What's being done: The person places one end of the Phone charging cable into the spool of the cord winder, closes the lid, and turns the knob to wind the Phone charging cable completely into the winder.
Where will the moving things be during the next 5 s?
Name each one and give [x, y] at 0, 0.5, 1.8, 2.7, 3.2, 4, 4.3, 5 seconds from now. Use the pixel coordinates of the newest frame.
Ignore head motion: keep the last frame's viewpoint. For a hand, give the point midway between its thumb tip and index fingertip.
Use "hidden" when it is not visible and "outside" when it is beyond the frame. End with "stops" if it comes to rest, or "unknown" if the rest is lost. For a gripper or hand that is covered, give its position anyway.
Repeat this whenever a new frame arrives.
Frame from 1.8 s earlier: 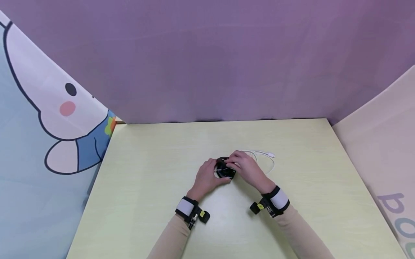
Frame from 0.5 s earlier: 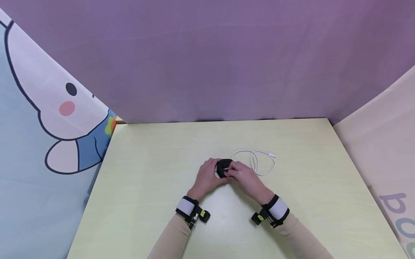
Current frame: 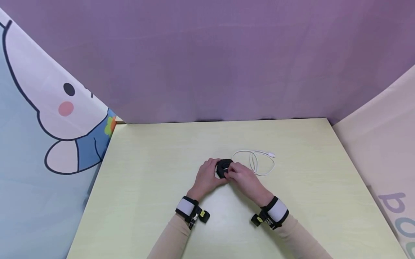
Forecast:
right hand: [225, 180] [226, 180] [229, 173] [235, 167] [236, 170] [226, 169] stops

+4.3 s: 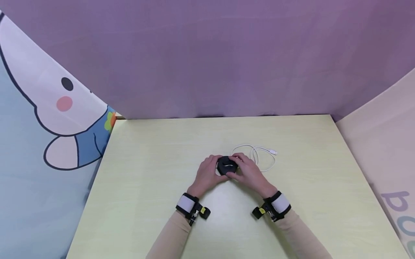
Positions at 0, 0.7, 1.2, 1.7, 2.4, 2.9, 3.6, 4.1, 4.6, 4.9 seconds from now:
black cord winder: [227, 165] [227, 166] [227, 166] [226, 166] [227, 167] [227, 168] [230, 167] [234, 164] stops
white phone charging cable: [255, 154] [255, 154] [255, 154] [257, 151] [257, 153] [259, 155] [250, 177] [212, 163] stops
left hand: [225, 167] [223, 168] [218, 167] [215, 167] [211, 168] [210, 169] [206, 168] [199, 167] [194, 167] [193, 166]

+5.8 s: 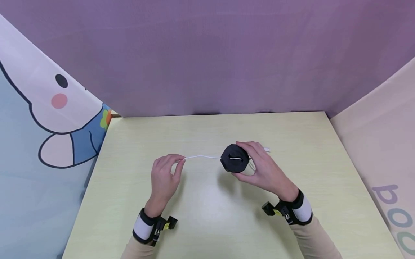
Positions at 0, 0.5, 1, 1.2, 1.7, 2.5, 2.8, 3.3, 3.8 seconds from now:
white phone charging cable: [205, 156] [205, 157] [203, 155] [203, 154] [202, 154] [215, 150] [215, 153] [213, 158] [213, 159]
left hand: [183, 160] [181, 160] [173, 160] [172, 160] [168, 160] [183, 167] [191, 164] [212, 158] [213, 158]

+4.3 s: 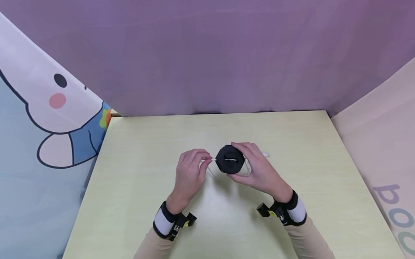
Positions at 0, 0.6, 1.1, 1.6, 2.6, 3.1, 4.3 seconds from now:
black cord winder: [230, 159] [233, 158] [234, 158] [236, 158] [240, 157] [241, 156] [232, 159]
left hand: [210, 159] [203, 158] [200, 158] [196, 157] [187, 159] [186, 160] [208, 159]
right hand: [230, 160] [233, 159] [233, 160] [236, 159] [239, 158] [240, 158] [232, 160]

